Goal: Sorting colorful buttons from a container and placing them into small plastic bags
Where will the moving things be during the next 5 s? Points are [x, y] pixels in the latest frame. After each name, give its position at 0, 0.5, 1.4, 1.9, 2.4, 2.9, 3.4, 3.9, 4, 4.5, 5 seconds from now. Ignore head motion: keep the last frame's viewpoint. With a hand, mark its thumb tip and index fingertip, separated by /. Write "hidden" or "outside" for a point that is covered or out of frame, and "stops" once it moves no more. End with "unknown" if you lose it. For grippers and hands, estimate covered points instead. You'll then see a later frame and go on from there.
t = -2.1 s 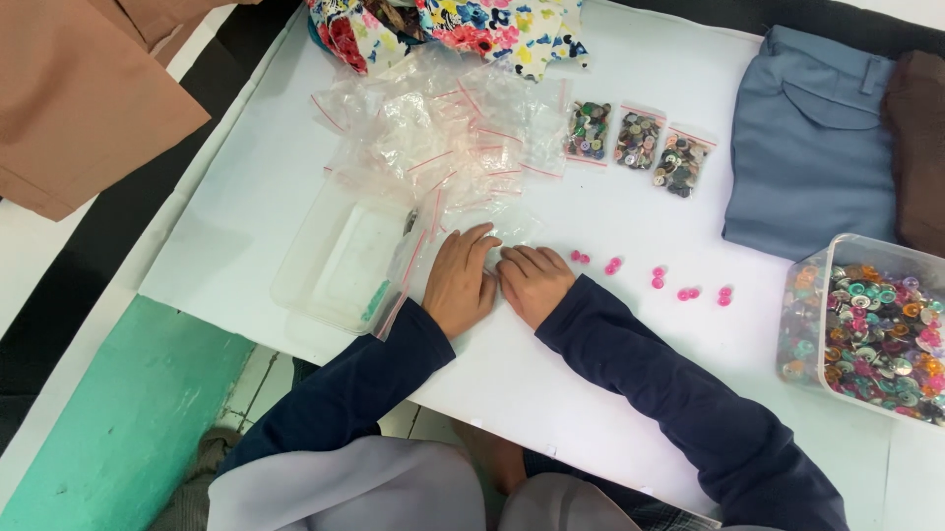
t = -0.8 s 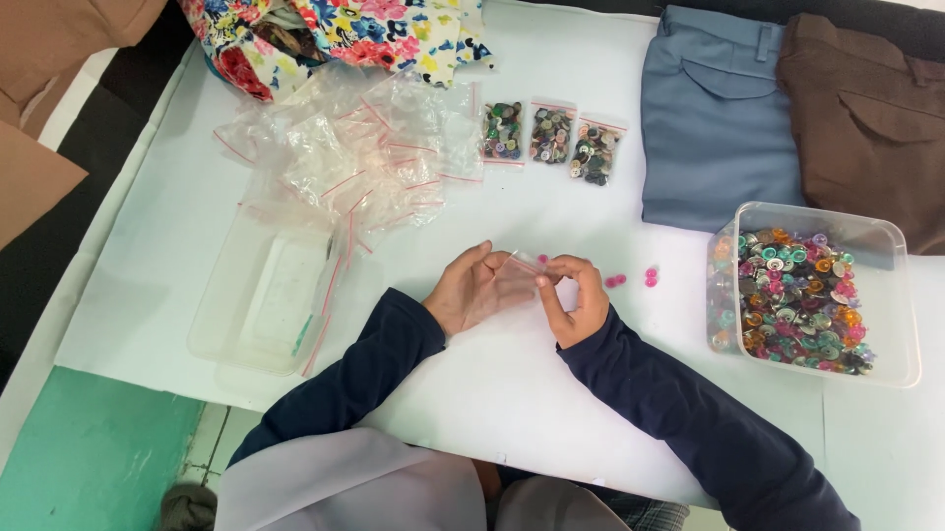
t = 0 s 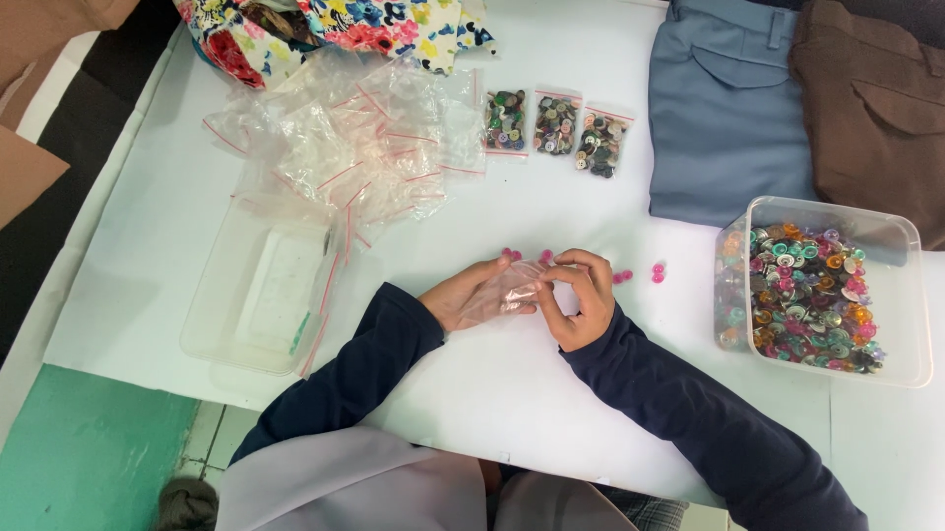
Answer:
small clear zip bag: [502, 292] [504, 297] [460, 237] [516, 297] [502, 297] [514, 306] [516, 311] [506, 310] [506, 310] [513, 309] [512, 301]
pair of pink buttons: [511, 254] [511, 254] [543, 260] [562, 264] [542, 277] [555, 261] [550, 263] [536, 277] [526, 282] [499, 286] [520, 283]
left hand: [510, 252]/[545, 269] [522, 268]/[538, 283] [431, 197]/[471, 199] [520, 256]/[544, 253] [514, 257]/[537, 266] [517, 277]/[530, 248] [529, 296]/[520, 232] [532, 297]/[514, 226] [528, 297]/[516, 230] [523, 293]/[509, 226] [511, 264]/[550, 271]
right hand: [540, 279]/[545, 278] [547, 279]/[541, 285] [516, 276]/[503, 275] [562, 269]/[560, 257] [540, 278]/[539, 270] [554, 262]/[551, 254] [554, 262]/[549, 257] [533, 277]/[539, 264] [526, 281]/[529, 277] [520, 288]/[510, 281] [544, 277]/[535, 266]

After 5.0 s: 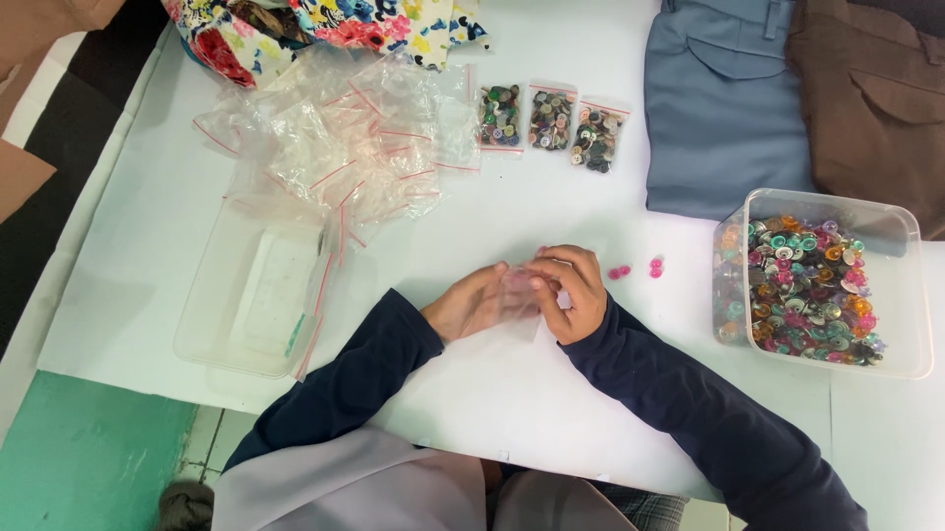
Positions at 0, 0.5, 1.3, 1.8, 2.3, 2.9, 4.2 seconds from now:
small clear zip bag: [506, 301] [503, 302] [469, 252] [515, 297] [513, 300] [511, 247] [552, 277]
pair of pink buttons: [515, 282] [509, 305] [481, 281] [504, 319] [494, 327] hidden hidden
pair of pink buttons: [540, 251] [540, 251] [558, 255] [570, 257] hidden hidden hidden
left hand: [505, 263]/[545, 270] [498, 257]/[522, 295] [442, 204]/[496, 216] [508, 263]/[545, 285] [508, 269]/[544, 291] [495, 196]/[543, 218] [540, 226]/[586, 247]
right hand: [538, 275]/[529, 265] [528, 288]/[530, 282] [545, 265]/[536, 253] [557, 261]/[551, 243] [547, 282]/[541, 270] [583, 265]/[577, 260] [611, 272]/[602, 261]

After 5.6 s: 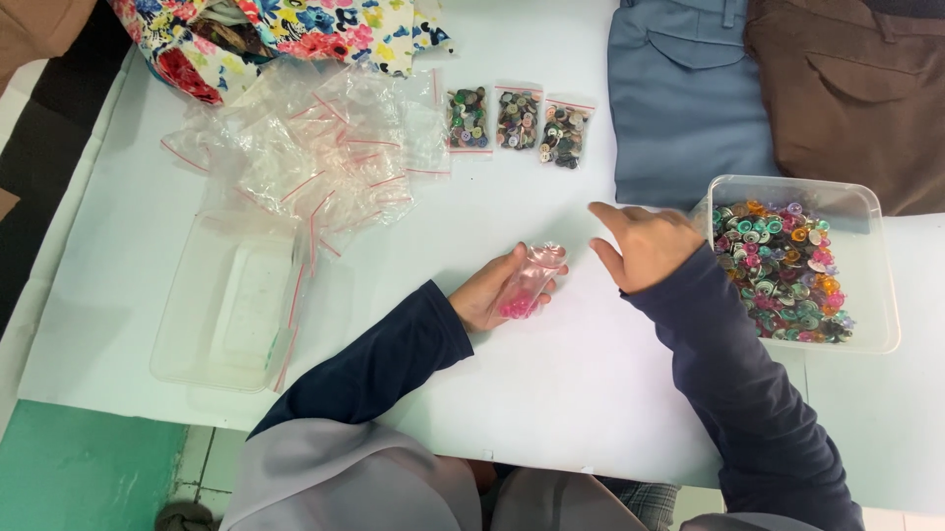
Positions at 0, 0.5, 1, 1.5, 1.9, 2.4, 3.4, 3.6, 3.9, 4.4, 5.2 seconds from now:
small clear zip bag: [529, 282] [530, 281] [531, 285] [508, 261] [539, 221] [534, 229] [545, 233] [549, 230] [551, 232] [527, 236] [537, 237]
left hand: [526, 236]/[557, 258] [526, 235]/[555, 260] [526, 244]/[553, 266] [480, 211]/[541, 221] [526, 253]/[525, 236] [525, 263]/[518, 244] [529, 277]/[525, 257] [531, 269]/[523, 250] [536, 272]/[527, 248] [536, 280]/[525, 254] [537, 283]/[525, 254]
right hand: [598, 243]/[596, 208] [589, 250]/[586, 245] [553, 248]/[545, 244] [516, 278]/[523, 267] [542, 238]/[538, 234] [531, 259]/[531, 248] [537, 258]/[532, 247] stops

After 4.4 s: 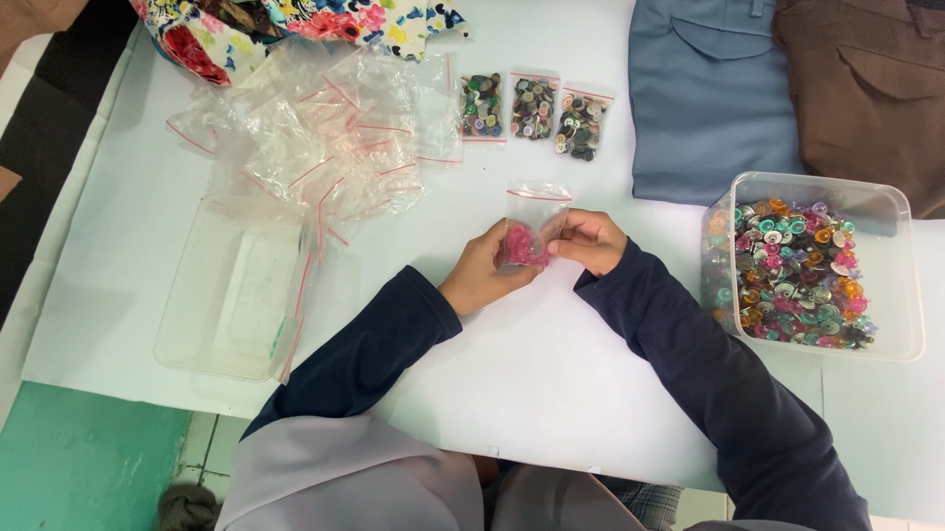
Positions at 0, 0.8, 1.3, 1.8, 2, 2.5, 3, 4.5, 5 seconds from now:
small clear zip bag: [533, 226] [543, 226] [541, 224] [544, 211] [546, 214] [539, 217] [552, 222] [555, 219] [557, 232]
left hand: [541, 271]/[530, 244] [541, 273]/[530, 243] [541, 272]/[529, 244] [534, 253]/[531, 243] [536, 254]/[531, 246] [539, 267]/[527, 241] [539, 267]/[532, 240] [532, 252]/[529, 231] [535, 256]/[533, 244]
right hand: [548, 247]/[543, 237] [542, 247]/[542, 233] [543, 251]/[539, 238] [545, 250]/[542, 232] [543, 253]/[538, 232] [548, 248]/[546, 228] [543, 248]/[539, 228] [549, 237]/[543, 214] [547, 243]/[540, 235]

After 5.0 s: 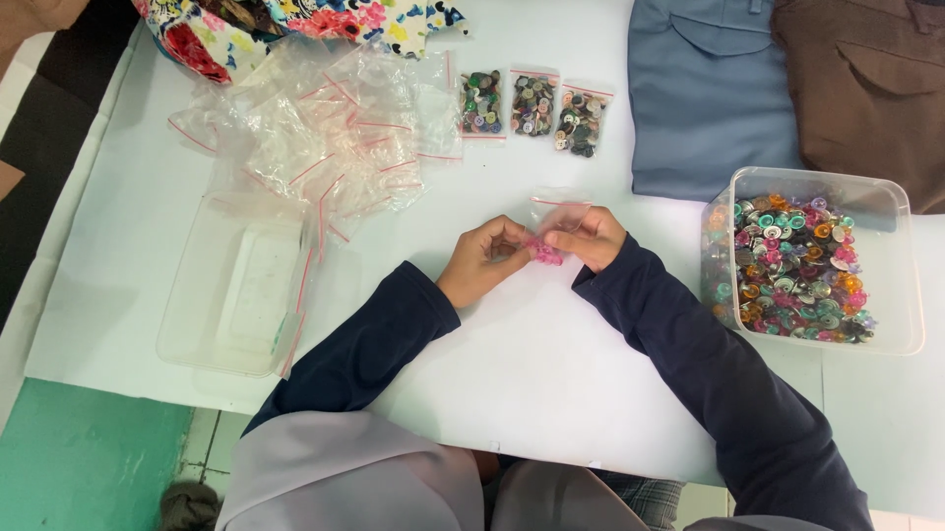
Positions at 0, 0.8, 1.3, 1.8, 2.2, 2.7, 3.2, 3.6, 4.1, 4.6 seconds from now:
small clear zip bag: [557, 229] [557, 224] [543, 212] [545, 213] [551, 219] [551, 220] [541, 210] [543, 213] [543, 220] [528, 225]

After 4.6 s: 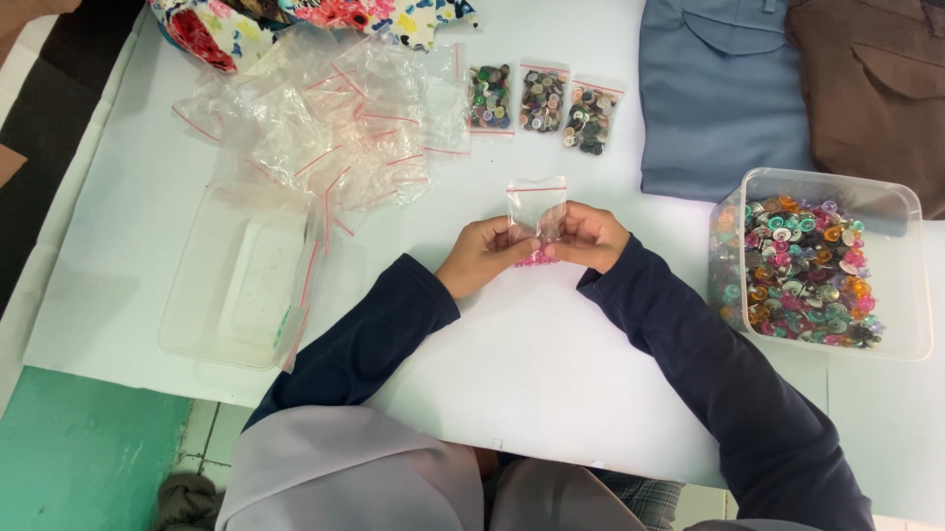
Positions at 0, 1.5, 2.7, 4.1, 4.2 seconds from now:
small clear zip bag: [536, 223] [555, 244] [537, 271] [526, 266] [522, 272]
left hand: [536, 245]/[532, 246] [533, 253]/[532, 229] [528, 238]/[522, 242] [514, 228]/[503, 246] [519, 255]/[509, 266]
right hand: [545, 251]/[542, 232] [540, 262]/[539, 242] [543, 235]/[540, 240] [548, 232]/[548, 243] [543, 242]/[543, 246]

